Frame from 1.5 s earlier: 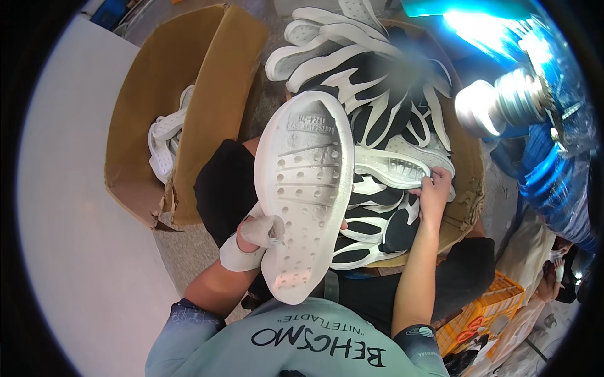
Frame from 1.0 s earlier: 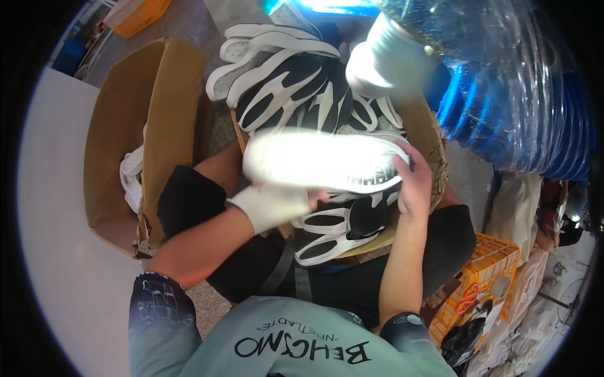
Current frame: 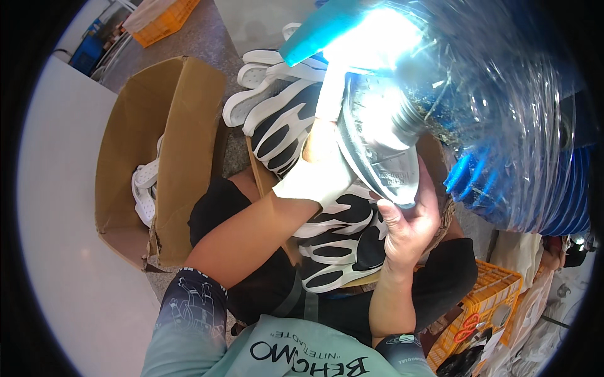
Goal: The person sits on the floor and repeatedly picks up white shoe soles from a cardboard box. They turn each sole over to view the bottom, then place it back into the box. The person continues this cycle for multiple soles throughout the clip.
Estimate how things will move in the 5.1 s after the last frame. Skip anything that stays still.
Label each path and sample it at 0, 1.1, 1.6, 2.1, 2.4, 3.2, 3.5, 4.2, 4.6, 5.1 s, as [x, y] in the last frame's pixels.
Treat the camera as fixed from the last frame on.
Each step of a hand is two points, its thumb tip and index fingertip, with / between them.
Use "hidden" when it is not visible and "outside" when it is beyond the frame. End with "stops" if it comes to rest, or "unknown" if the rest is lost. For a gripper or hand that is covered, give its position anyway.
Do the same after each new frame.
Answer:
white shoe sole with black tread: [379, 132] [152, 117] stops
white shoe sole with black tread: hidden [367, 201] [351, 177] [381, 204] [387, 206] [203, 122] [144, 174] hidden hidden hidden
white shoe sole with black tread: hidden hidden hidden hidden hidden [335, 153] [340, 147] [348, 186] [352, 197] [372, 203]
left hand: [326, 86]/[366, 91] [357, 205]/[376, 171] [338, 137]/[351, 127] [337, 142]/[397, 140] [342, 145]/[393, 140] [198, 82]/[231, 53] [260, 98]/[294, 94] [307, 109]/[372, 111] [306, 112]/[370, 119] [323, 120]/[385, 127]
right hand: [375, 200]/[406, 158] [432, 190]/[433, 178] [363, 231]/[381, 190] [412, 271]/[411, 235] [413, 269]/[411, 235] [362, 154]/[361, 146] [342, 166]/[360, 155] [365, 255]/[375, 214] [382, 263]/[384, 227] [406, 265]/[401, 235]

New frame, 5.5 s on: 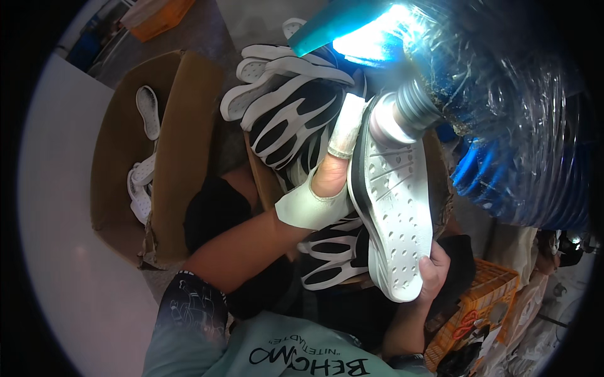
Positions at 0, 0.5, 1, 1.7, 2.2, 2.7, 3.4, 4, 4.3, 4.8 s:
white shoe sole with black tread: [392, 198] [386, 162] [118, 162] hidden hidden hidden hidden hidden hidden hidden
white shoe sole with black tread: hidden hidden [344, 146] [351, 177] [362, 198] [386, 205] [391, 159] [131, 176] [141, 179] [141, 179]
white shoe sole with black tread: hidden hidden hidden hidden hidden hidden hidden [311, 160] [345, 167] [351, 207]
left hand: [345, 119]/[390, 107] [330, 69]/[369, 67] [208, 84]/[247, 61] [333, 130]/[348, 126] [325, 108]/[378, 112] [333, 133]/[392, 122] [322, 57]/[361, 55] [213, 78]/[253, 59] [318, 109]/[328, 108] [330, 157]/[362, 171]
right hand: [424, 259]/[410, 232] [422, 204]/[401, 180] [350, 139]/[370, 135] [372, 210]/[389, 178] [385, 253]/[390, 220] [423, 262]/[407, 234] [428, 187]/[399, 165] [311, 130]/[313, 134] [332, 157]/[340, 152] [371, 225]/[369, 217]

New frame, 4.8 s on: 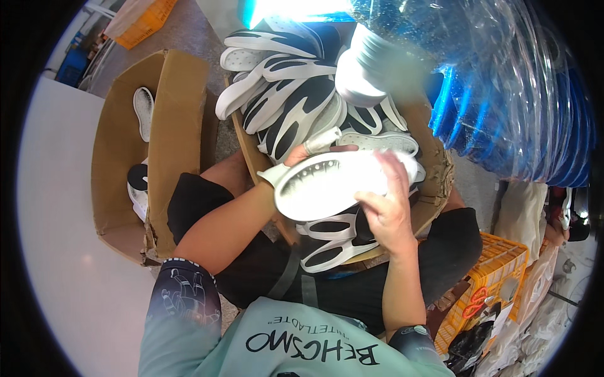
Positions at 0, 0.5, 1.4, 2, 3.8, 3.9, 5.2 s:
white shoe sole with black tread: [344, 183] [359, 111] [361, 77] [247, 55] [135, 154] stops
white shoe sole with black tread: hidden hidden hidden hidden [351, 197] [351, 197] [382, 172]
left hand: [315, 133]/[351, 144] [301, 72]/[345, 61] [286, 23]/[331, 20] [127, 85]/[144, 75] [306, 101]/[338, 103] [307, 103]/[340, 105] [308, 89]/[356, 71]
right hand: [365, 199]/[361, 191] [335, 181]/[398, 126] [349, 127]/[388, 84] [315, 144]/[328, 139] [370, 266]/[383, 225] [370, 267]/[383, 226] [436, 238]/[417, 204]

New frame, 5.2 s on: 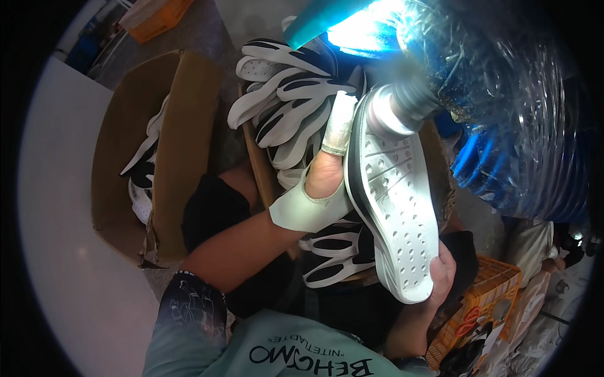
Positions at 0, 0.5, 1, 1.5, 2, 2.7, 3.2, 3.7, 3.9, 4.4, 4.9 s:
white shoe sole with black tread: [392, 196] [398, 171] [235, 107] [139, 154] hidden hidden hidden hidden hidden hidden hidden
white shoe sole with black tread: hidden hidden [328, 181] [356, 186] [358, 138] [391, 138] [349, 84] [220, 84] [225, 83] [131, 163] hidden
white shoe sole with black tread: [391, 170] [391, 170] [391, 170] [391, 170] [391, 170] [391, 170] [391, 170] [379, 163] [380, 163] [386, 183] [356, 145]
left hand: [332, 112]/[380, 99] [347, 72]/[384, 69] [190, 67]/[224, 43] [316, 120]/[332, 125] [323, 105]/[353, 104] [347, 80]/[385, 75] [299, 41]/[327, 38] [145, 73]/[173, 39] [153, 67]/[179, 33] [336, 131]/[342, 130] [314, 94]/[358, 95]
right hand: [438, 260]/[421, 227] [442, 230]/[418, 200] [346, 161]/[352, 148] [387, 188]/[394, 176] [370, 208]/[397, 175] [397, 215]/[423, 168] [367, 153]/[390, 115] [394, 175]/[407, 155] [401, 177]/[412, 159] [418, 197]/[423, 187] [354, 236]/[389, 178]

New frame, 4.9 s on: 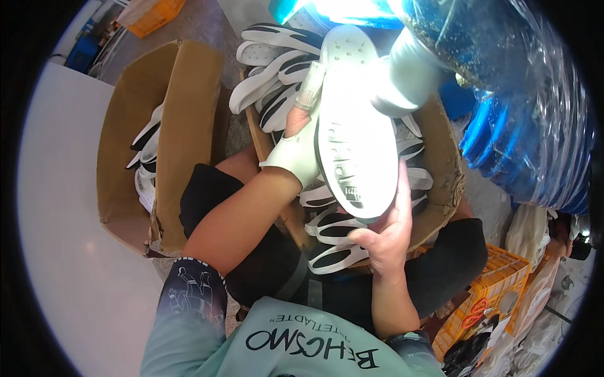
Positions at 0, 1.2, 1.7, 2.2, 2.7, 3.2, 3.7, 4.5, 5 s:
white shoe sole with black tread: [357, 124] [366, 67] [257, 98] [190, 114] [142, 143] hidden hidden hidden hidden
white shoe sole with black tread: hidden hidden hidden [376, 165] [368, 177] [363, 127] [378, 124] [380, 78] [243, 77]
left hand: [313, 74]/[359, 74] [317, 16]/[353, 17] [191, 86]/[231, 55] [170, 80]/[192, 56] [361, 144]/[369, 139] [327, 94]/[362, 85] [324, 70]/[370, 57] [322, 20]/[351, 23] [145, 82]/[170, 42]
right hand: [357, 222]/[395, 160] [389, 134]/[405, 96] [326, 186]/[330, 144] [387, 196]/[392, 175] [363, 214]/[366, 194] [374, 204]/[399, 162] [381, 225]/[417, 150] [392, 144]/[412, 92] [364, 184]/[375, 173]

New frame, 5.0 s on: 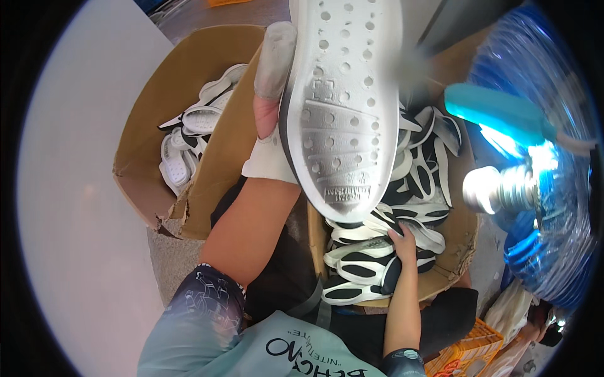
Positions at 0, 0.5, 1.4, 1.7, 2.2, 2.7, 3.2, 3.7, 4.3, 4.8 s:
white shoe sole with black tread: [342, 104] [195, 157] hidden hidden hidden hidden hidden hidden hidden hidden
white shoe sole with black tread: [373, 222] [421, 203] [422, 200] [407, 220] [433, 244] [449, 218] [387, 232] [386, 225] [213, 89] [191, 154]
left hand: [250, 60]/[299, 35] [349, 100]/[375, 107] [421, 202]/[430, 205] [403, 136]/[437, 151] [429, 179]/[466, 183] [455, 129]/[463, 122] [380, 142]/[424, 164] [377, 135]/[425, 156] [233, 62]/[278, 28] [392, 152]/[406, 161]
right hand: [386, 231]/[398, 224] [438, 225]/[445, 216] [410, 236]/[437, 222] [416, 274]/[421, 244] [440, 303]/[438, 275] [467, 258]/[451, 230] [400, 291]/[407, 265] [399, 283]/[407, 259] [431, 193]/[447, 188] [467, 234]/[471, 229]

